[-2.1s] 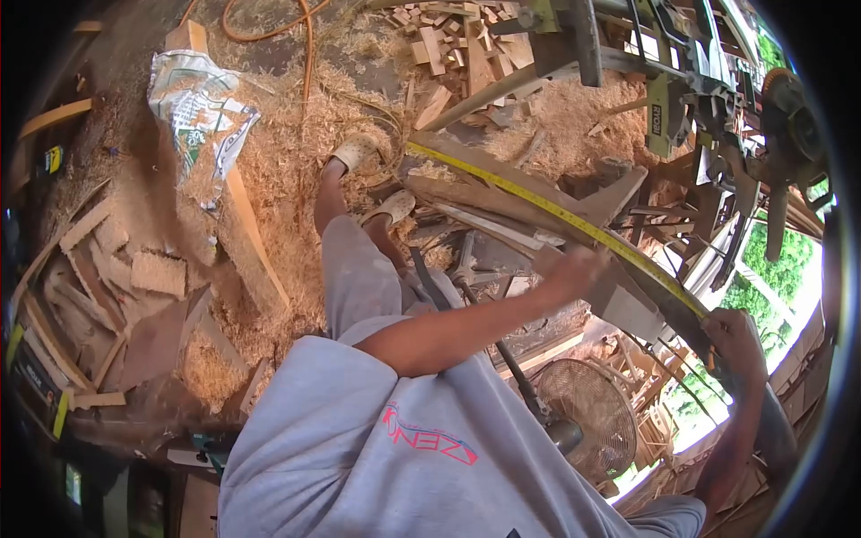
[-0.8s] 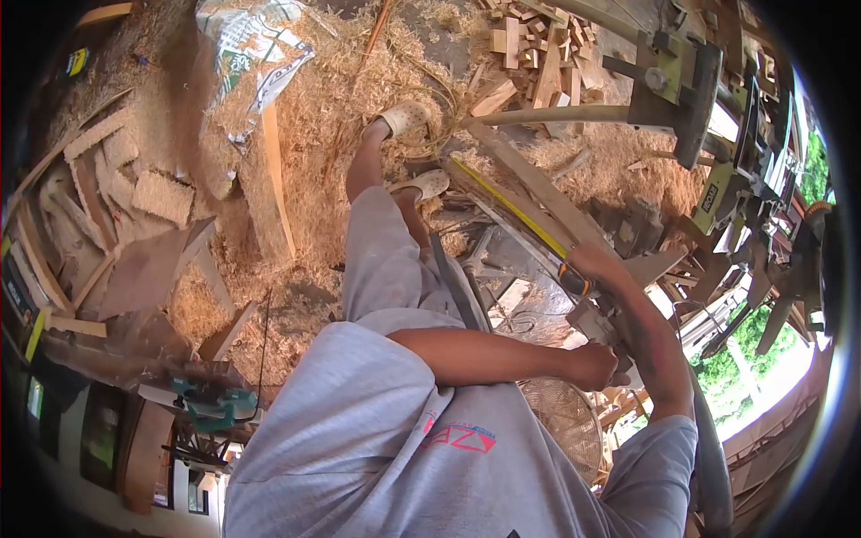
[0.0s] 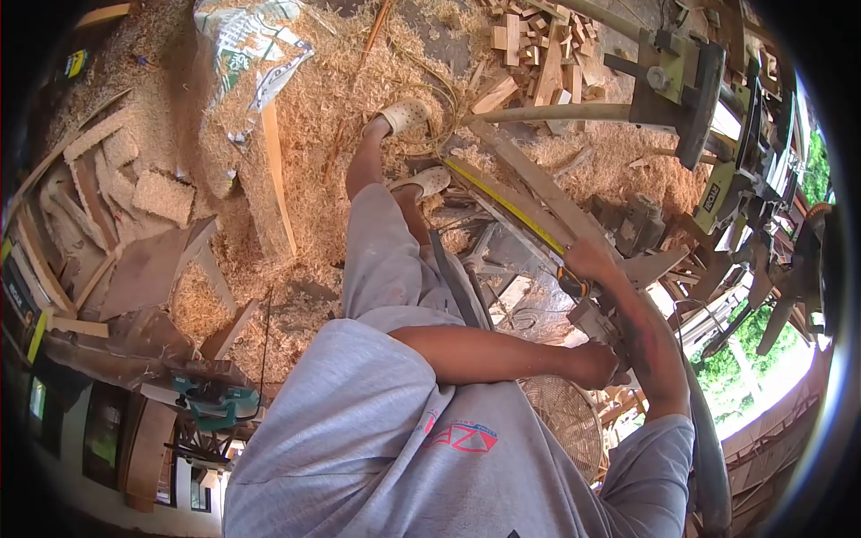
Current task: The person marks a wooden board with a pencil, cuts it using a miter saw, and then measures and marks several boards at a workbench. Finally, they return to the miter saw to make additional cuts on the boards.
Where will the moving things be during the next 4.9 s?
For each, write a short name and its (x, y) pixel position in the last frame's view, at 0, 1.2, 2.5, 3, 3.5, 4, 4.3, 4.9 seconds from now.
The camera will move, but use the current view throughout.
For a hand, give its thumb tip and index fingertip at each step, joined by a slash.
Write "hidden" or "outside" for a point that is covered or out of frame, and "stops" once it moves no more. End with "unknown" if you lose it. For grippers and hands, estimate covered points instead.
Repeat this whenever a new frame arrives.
yellow and black tape measure: (573, 281) (654, 365) (662, 356) stops
right hand: (567, 254)/(576, 260) (641, 342)/(640, 339) (651, 337)/(650, 340) stops

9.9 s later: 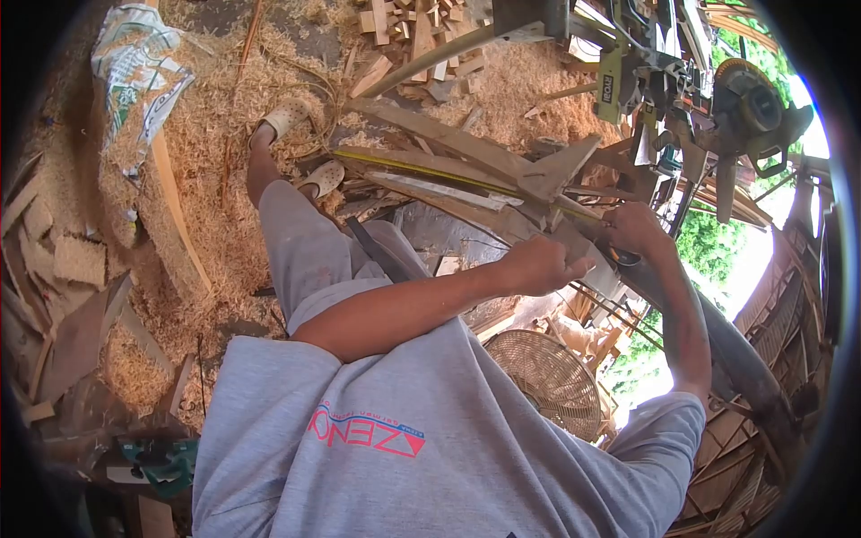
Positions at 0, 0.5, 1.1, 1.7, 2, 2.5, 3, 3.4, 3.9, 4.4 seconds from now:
yellow and black tape measure: (623, 250) (623, 250) (621, 250) (620, 253) (633, 254) (678, 299) (634, 423) (479, 528) outside outside
left hand: (589, 264)/(549, 271) (589, 263)/(550, 271) (589, 260)/(553, 269) (587, 266)/(549, 271) (586, 273)/(559, 275) (588, 271)/(547, 276) (585, 266)/(540, 268) (579, 261)/(529, 261) (585, 247)/(560, 235) (580, 240)/(538, 228)
right hand: (609, 227)/(608, 223) (609, 227)/(608, 222) (607, 228)/(607, 221) (601, 226)/(602, 225) (617, 227)/(618, 232) (657, 267)/(661, 260) (621, 430)/(609, 375) (473, 530)/(457, 498) outside/(348, 490) outside/(338, 477)

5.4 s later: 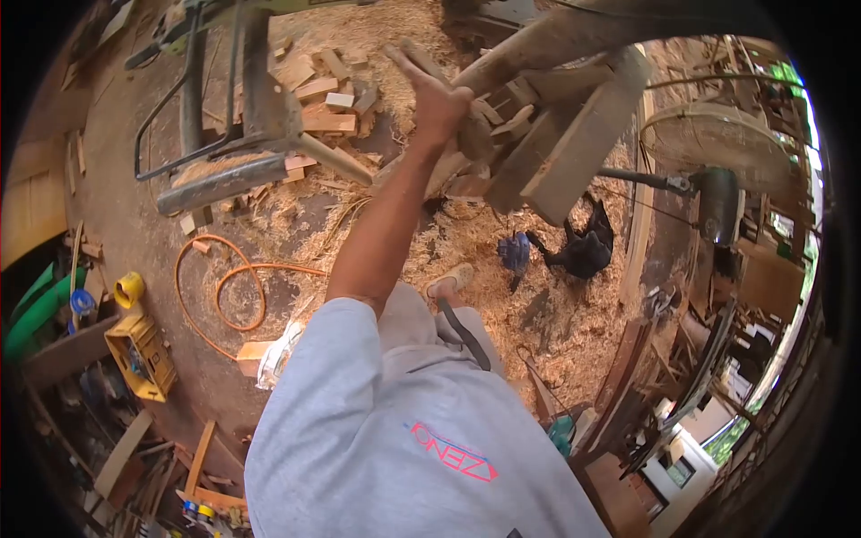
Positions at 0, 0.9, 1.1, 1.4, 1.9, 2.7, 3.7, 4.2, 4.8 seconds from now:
yellow and black tape measure: hidden (526, 430) (584, 401) (595, 402) (637, 405) hidden hidden hidden (729, 78)
left hand: (469, 85)/(395, 51) (502, 310)/(494, 299) (606, 404)/(595, 388) (604, 411)/(600, 401) (650, 398)/(635, 400) (642, 287)/(639, 288) (692, 251)/(684, 240) (713, 189)/(705, 170) (733, 74)/(722, 68)
right hand: (537, 452)/(539, 440) (545, 415)/(543, 412) (597, 396)/(589, 389) (602, 417)/(594, 409) (593, 414)/(587, 411) (638, 390)/(633, 390) (680, 314)/(679, 316) (709, 195)/(706, 198) (728, 83)/(719, 71)

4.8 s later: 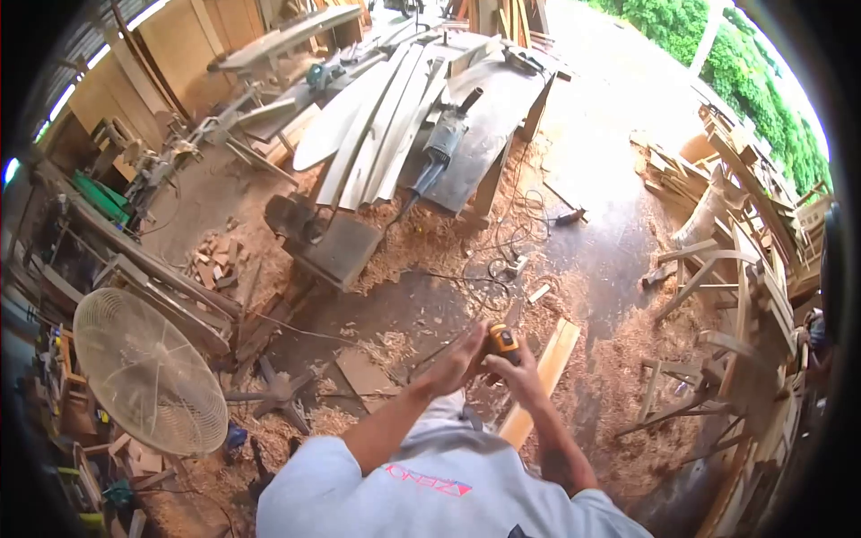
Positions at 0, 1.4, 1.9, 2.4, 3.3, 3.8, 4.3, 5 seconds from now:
yellow and black tape measure: (502, 343) (487, 106) (480, 103) (473, 100) (473, 100) (471, 104) (509, 76) (518, 91)
long pale wooden board: (381, 124) (384, 115) (394, 107) (409, 105) (512, 163) (504, 172) (496, 171) (496, 171)
pencil: hidden hidden (424, 92) (450, 64) hidden hidden hidden hidden
left hand: (477, 325)/(499, 321) (346, 176)/(336, 163) (394, 128)/(378, 121) (479, 191)/(466, 200) (468, 216)/(452, 203) (485, 185)/(461, 178) (504, 85)/(502, 91) (527, 102)/(512, 108)
right hand: (489, 357)/(499, 332) (481, 116)/(490, 115) (405, 63)/(406, 81) (426, 49)/(426, 57) (509, 105)/(510, 116) (475, 113)/(466, 104) (519, 80)/(500, 73) (527, 78)/(527, 82)

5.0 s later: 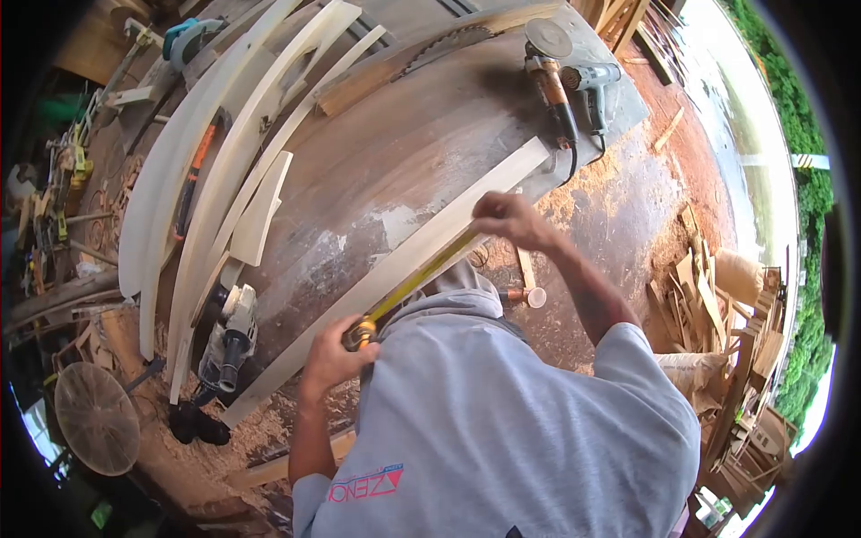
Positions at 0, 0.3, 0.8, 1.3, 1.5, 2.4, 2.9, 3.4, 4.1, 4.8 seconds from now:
yellow and black tape measure: (359, 334) (260, 406) (251, 409) (262, 403) (261, 407) (257, 419) (254, 423) (245, 411) (246, 405) (246, 414)
pencil: hidden (575, 193) hidden hidden hidden hidden hidden hidden (565, 179) (298, 379)
left hand: (375, 350)/(358, 318) (274, 403)/(272, 391) (258, 399)/(255, 393) (260, 393)/(254, 393) (262, 394)/(251, 395) (257, 399)/(250, 402) (253, 402)/(247, 409) (256, 398)/(253, 397) (255, 401)/(250, 403) (248, 404)/(243, 404)
right hand: (478, 222)/(480, 216) (539, 142)/(541, 145) (547, 138)/(545, 133) (548, 137)/(546, 132) (549, 136)/(546, 131) (550, 131)/(550, 130) (550, 133)/(549, 133) (563, 147)/(553, 137) (567, 144)/(567, 139) (296, 392)/(290, 385)

